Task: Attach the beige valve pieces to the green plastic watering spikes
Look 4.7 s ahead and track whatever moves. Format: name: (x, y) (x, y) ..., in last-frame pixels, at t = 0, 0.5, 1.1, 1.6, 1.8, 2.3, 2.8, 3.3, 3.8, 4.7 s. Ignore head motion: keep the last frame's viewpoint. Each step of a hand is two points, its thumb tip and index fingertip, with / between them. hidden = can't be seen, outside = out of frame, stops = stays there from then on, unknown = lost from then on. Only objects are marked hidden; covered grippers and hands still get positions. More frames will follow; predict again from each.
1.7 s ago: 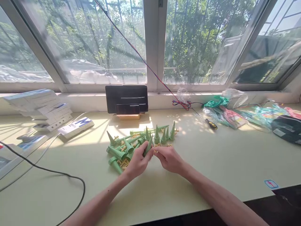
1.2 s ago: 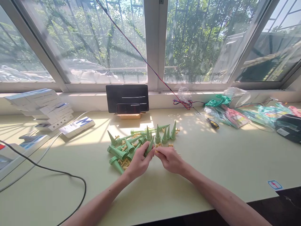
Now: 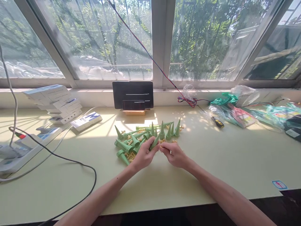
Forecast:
green plastic watering spike: (155, 143) (155, 140) (153, 138) (131, 127) (138, 130) (142, 131) hidden hidden hidden hidden
left hand: (160, 145)/(157, 149) (159, 143)/(159, 145) (156, 140)/(157, 139) (137, 128)/(134, 126) (143, 131)/(140, 125) (145, 132)/(144, 125) (137, 127)/(138, 128) (139, 128)/(139, 129) (154, 152)/(150, 146) (143, 159)/(146, 146)
right hand: (161, 148)/(167, 154) (162, 146)/(162, 152) (162, 145)/(161, 142) (159, 149)/(169, 154) (159, 149)/(169, 155) (160, 149)/(169, 154) (160, 150)/(169, 155) (160, 151)/(169, 156) (159, 151)/(168, 157) (147, 159)/(145, 151)

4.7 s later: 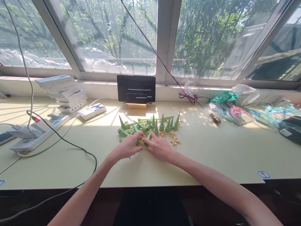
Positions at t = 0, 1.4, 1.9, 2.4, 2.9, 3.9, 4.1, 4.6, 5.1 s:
green plastic watering spike: (148, 137) (155, 139) (149, 137) (150, 132) (148, 127) (149, 129) stops
green plastic watering spike: (122, 141) (122, 141) (122, 141) (122, 141) (122, 141) (122, 151) (121, 149) (119, 140) (119, 141)
left hand: (143, 147)/(146, 136) (152, 145)/(153, 143) (153, 143)/(157, 141) (150, 146)/(153, 150) (152, 143)/(153, 148) (126, 142)/(125, 139) (124, 141)/(123, 136) (133, 146)/(134, 147) (134, 145)/(136, 140)
right hand: (147, 148)/(145, 141) (156, 146)/(156, 141) (153, 146)/(152, 140) (152, 140)/(152, 134) (148, 132)/(150, 131) (150, 137)/(151, 139) (142, 145)/(143, 147) (139, 142)/(139, 143) (141, 137)/(142, 141)

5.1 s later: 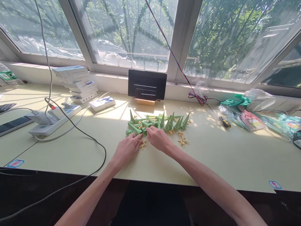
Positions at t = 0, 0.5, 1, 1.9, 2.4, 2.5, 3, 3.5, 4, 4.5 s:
left hand: (141, 140)/(143, 135) (143, 140)/(143, 138) (142, 146)/(144, 141) (148, 150)/(145, 149) (156, 146)/(153, 148) (157, 146)/(154, 148) (167, 122)/(167, 123) (164, 126)/(163, 130) (171, 145)/(163, 150) (174, 146)/(166, 151)
right hand: (149, 133)/(149, 136) (150, 135)/(150, 139) (148, 138)/(148, 138) (161, 142)/(158, 141) (191, 124)/(188, 127) (191, 124)/(188, 127) (188, 126)/(187, 129) (183, 128)/(180, 132) (174, 121)/(172, 121) (170, 121)/(169, 118)

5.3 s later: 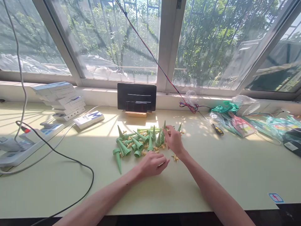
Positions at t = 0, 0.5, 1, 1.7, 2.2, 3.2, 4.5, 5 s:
green plastic watering spike: (165, 131) (170, 121) (161, 148) (162, 146) (157, 140) (153, 133) (156, 138) (156, 137)
left hand: (167, 160)/(159, 167) (160, 151)/(165, 147) (159, 150)/(161, 144) (162, 152)/(164, 143) (159, 146)/(159, 138) (156, 141)/(154, 137) (158, 144)/(156, 139) (154, 141)/(157, 135)
right hand: (163, 129)/(162, 130) (170, 122)/(169, 122) (163, 146)/(164, 150) (165, 144)/(164, 146) (167, 141)/(171, 152) (160, 151)/(157, 148) (162, 154)/(156, 153) (163, 150)/(157, 150)

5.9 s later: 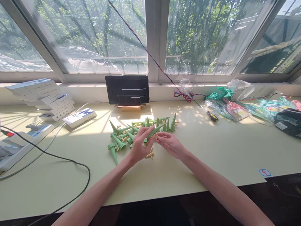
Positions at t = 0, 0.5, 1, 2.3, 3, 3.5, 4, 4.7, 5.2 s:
green plastic watering spike: (152, 133) (153, 133) (152, 133) (152, 132) (153, 134) (156, 135) (156, 136) (159, 144) (160, 145)
left hand: (153, 137)/(156, 126) (154, 137)/(157, 128) (153, 136)/(156, 128) (153, 136)/(156, 128) (154, 137)/(159, 129) (155, 137)/(159, 131) (156, 139)/(160, 133) (160, 145)/(166, 140) (160, 148)/(164, 143)
right hand: (158, 137)/(157, 135) (157, 139)/(156, 137) (158, 138)/(157, 138) (157, 140)/(156, 139) (156, 142)/(155, 141) (156, 144)/(154, 142) (157, 146)/(155, 145) (163, 142)/(159, 142) (163, 144)/(160, 144)

